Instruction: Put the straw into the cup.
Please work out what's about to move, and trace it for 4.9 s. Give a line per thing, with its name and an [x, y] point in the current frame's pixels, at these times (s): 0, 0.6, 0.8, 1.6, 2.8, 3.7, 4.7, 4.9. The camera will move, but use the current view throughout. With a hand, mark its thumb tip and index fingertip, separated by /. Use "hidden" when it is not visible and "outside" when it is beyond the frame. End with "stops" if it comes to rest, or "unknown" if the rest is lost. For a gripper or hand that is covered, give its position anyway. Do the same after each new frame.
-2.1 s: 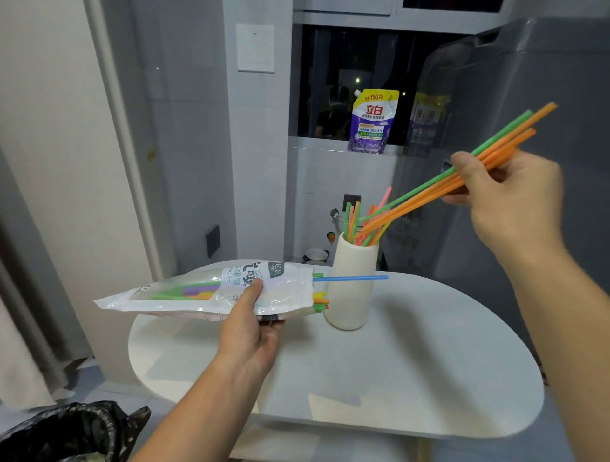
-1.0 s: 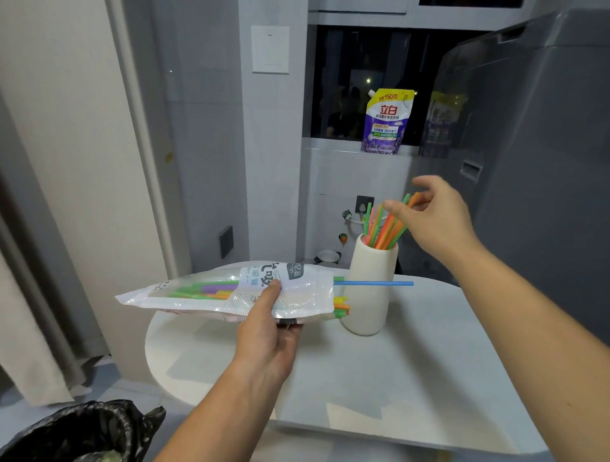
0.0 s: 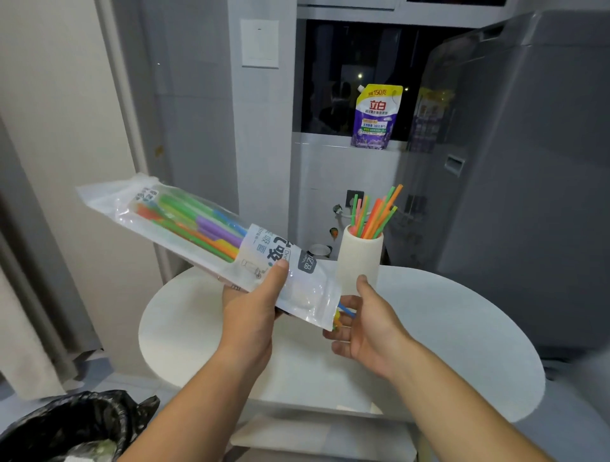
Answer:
clear and white plastic straw bag: [217, 248] [211, 272] [218, 279] [225, 287] [225, 283] [231, 283] [218, 282] [214, 282]
bunch of blue and purple straws: [267, 262] [288, 278] [293, 280] [320, 268] [456, 196] [372, 217] [378, 220] [378, 220]
bunch of yellow, orange and green straws: hidden [274, 290] [279, 294] [287, 291] [285, 285] [293, 288] [296, 280] [302, 275]
left hand: [283, 265]/[268, 245] [267, 269]/[257, 258] [273, 274]/[263, 264] [275, 274]/[272, 267] [273, 270]/[267, 265] [278, 272]/[272, 267] [267, 268]/[260, 261] [265, 267]/[258, 261]
right hand: [357, 276]/[333, 305] [337, 280]/[331, 285] [342, 281]/[335, 280] [359, 255]/[363, 265] [478, 167]/[468, 186] [368, 202]/[384, 197] [351, 273]/[348, 269] [357, 270]/[354, 262]

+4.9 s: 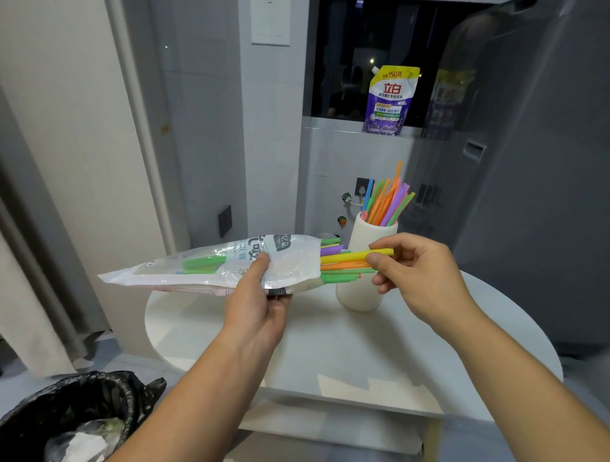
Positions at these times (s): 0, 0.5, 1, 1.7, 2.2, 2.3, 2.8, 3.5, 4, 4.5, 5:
clear and white plastic straw bag: [221, 267] [221, 268] [218, 270] [215, 269] [214, 268] [213, 268] [207, 270] [231, 270] stops
bunch of yellow, orange and green straws: [313, 262] [330, 259] [342, 258] [375, 243] [400, 233] [409, 230] [465, 205] [496, 153] [483, 137] [433, 160] [425, 172]
left hand: [274, 253]/[266, 247] [274, 254]/[267, 249] [272, 254]/[261, 252] [266, 255]/[259, 252] [264, 255]/[258, 251] [264, 254]/[258, 251] [260, 254]/[253, 251] [280, 258]/[271, 253] stops
right hand: [371, 257]/[368, 249] [372, 250]/[371, 250] [388, 232]/[370, 241] [396, 225]/[382, 238] [421, 212]/[409, 225] [431, 209]/[418, 220] [497, 179]/[486, 194] [499, 125]/[495, 147] [485, 102]/[485, 126] [424, 137]/[431, 152] [419, 152]/[424, 171]

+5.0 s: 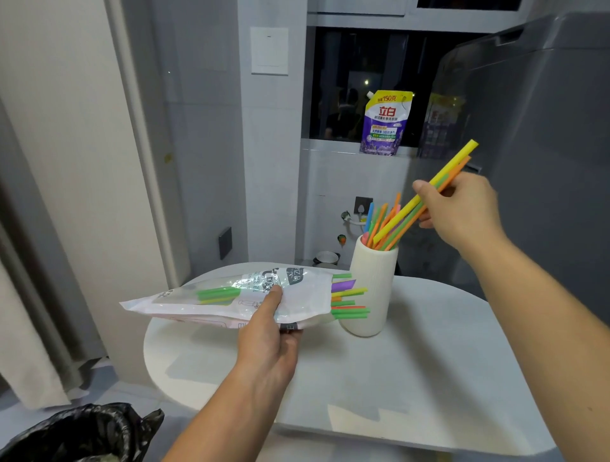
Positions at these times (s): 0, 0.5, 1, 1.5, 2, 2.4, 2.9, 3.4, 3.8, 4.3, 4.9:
clear and white plastic straw bag: [235, 298] [239, 297] [240, 296] [243, 293] [235, 292] [234, 293] [237, 296] [239, 296] [239, 296] [227, 294] [220, 294]
bunch of yellow, orange and green straws: [423, 198] [388, 224] [381, 232] [386, 225] stops
bunch of purple, green, yellow and blue straws: [291, 291] [294, 291] [295, 291] [298, 291] [310, 288] [321, 286] [335, 290] [350, 282] [349, 282] [392, 254] [422, 238]
bunch of green, orange and red straws: hidden hidden hidden hidden [279, 306] [278, 306] [282, 307] [283, 308] [284, 308] [272, 298] [263, 300]
left hand: [283, 286]/[274, 280] [286, 286]/[278, 280] [287, 284]/[280, 279] [291, 282]/[284, 273] [286, 282]/[277, 273] [284, 281]/[274, 274] [288, 283]/[280, 278] [289, 284]/[281, 278] [289, 285]/[280, 279] [274, 278]/[269, 274] [268, 277]/[264, 273]
right hand: [416, 180]/[421, 197] [379, 206]/[401, 206] [386, 219]/[394, 193] [349, 277]/[345, 281] [382, 282]/[379, 279] [395, 275]/[390, 278] [365, 279]/[358, 278] [373, 272]/[359, 277] [370, 268]/[359, 275] [416, 233]/[411, 247] [454, 216]/[446, 228]

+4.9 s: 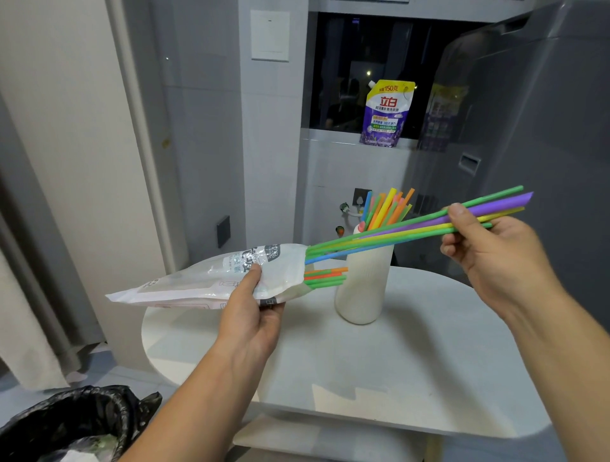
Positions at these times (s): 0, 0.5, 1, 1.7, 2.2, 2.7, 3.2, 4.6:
clear and white plastic straw bag: [217, 279] [217, 282] [223, 282] [227, 281] [231, 282] stops
bunch of purple, green, yellow and blue straws: [419, 226] [465, 201] [478, 190] [479, 161] [474, 154] [457, 159] [443, 163] [422, 171]
bunch of green, orange and red straws: [260, 286] [259, 287] [264, 289] [268, 288] [271, 290] stops
left hand: [265, 263]/[262, 259] [266, 265]/[260, 260] [271, 267]/[265, 262] [274, 267]/[269, 262] [278, 268]/[272, 262] stops
right hand: [452, 204]/[443, 215] [503, 175]/[495, 188] [514, 158]/[508, 175] [499, 126]/[501, 132] [493, 117]/[499, 134] [470, 122]/[476, 130] [460, 122]/[471, 124] [426, 142]/[437, 143]

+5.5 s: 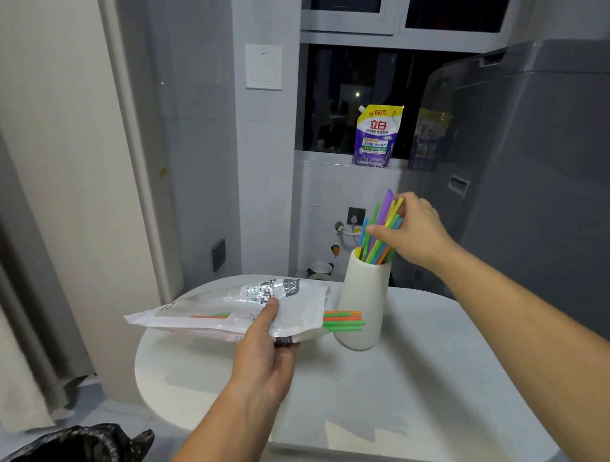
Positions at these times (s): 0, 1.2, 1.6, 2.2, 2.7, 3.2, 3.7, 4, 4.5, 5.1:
clear and white plastic straw bag: [235, 310] [233, 308] [224, 304] [221, 308] [226, 312] [237, 315] [229, 314] [229, 313] [230, 312] [236, 311]
bunch of purple, green, yellow and blue straws: [378, 238] [375, 252] stops
bunch of green, orange and red straws: [277, 319] [275, 317] [278, 313] [301, 314] [317, 314] [332, 310] [373, 286] [405, 270] [448, 250] [470, 209]
left hand: [281, 297]/[276, 291] [280, 295]/[278, 286] [276, 291]/[271, 281] [272, 295]/[264, 287] [277, 298]/[272, 292] [286, 302]/[282, 297] [275, 298]/[272, 294] [274, 296]/[273, 291] [274, 295]/[272, 289] [280, 297]/[280, 289]
right hand: [367, 228]/[387, 205] [378, 228]/[378, 234] [349, 311]/[345, 315] [365, 308]/[364, 306] [349, 300]/[345, 296] [367, 284]/[352, 298] [403, 253]/[387, 274] [429, 239]/[415, 257] [473, 220]/[461, 236] [484, 176]/[470, 201]

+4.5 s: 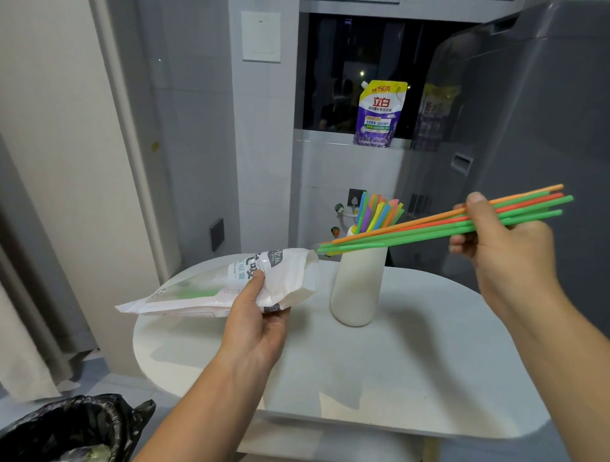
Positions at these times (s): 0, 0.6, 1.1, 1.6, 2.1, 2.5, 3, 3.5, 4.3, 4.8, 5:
clear and white plastic straw bag: [225, 286] [231, 285] [233, 285] [237, 286] [239, 286] [238, 284] [240, 263] [277, 238] [241, 243] [235, 267] [240, 271]
bunch of green, orange and red straws: [446, 224] [471, 181] [431, 177] [393, 199] [376, 216] [370, 226] [375, 224] stops
bunch of pink, green and yellow straws: [198, 292] [203, 289] [207, 288] [208, 287] [210, 286] [208, 284] [203, 246] [287, 262] [292, 295] [314, 279] [322, 276]
left hand: [268, 270]/[267, 264] [275, 272]/[275, 265] [277, 272]/[277, 266] [280, 274]/[280, 268] [282, 274]/[282, 268] [281, 272]/[281, 266] [303, 275]/[295, 256] [309, 263]/[317, 250] [293, 265]/[294, 250] [281, 270]/[276, 258] [286, 269]/[281, 257]
right hand: [474, 192]/[460, 209] [486, 144]/[471, 172] [434, 144]/[435, 172] [381, 178]/[397, 199] [368, 186]/[402, 138] [373, 203]/[377, 179] [364, 278]/[331, 277] [356, 308]/[331, 293] [334, 309]/[328, 323] [363, 275]/[360, 279] [367, 264]/[363, 265]

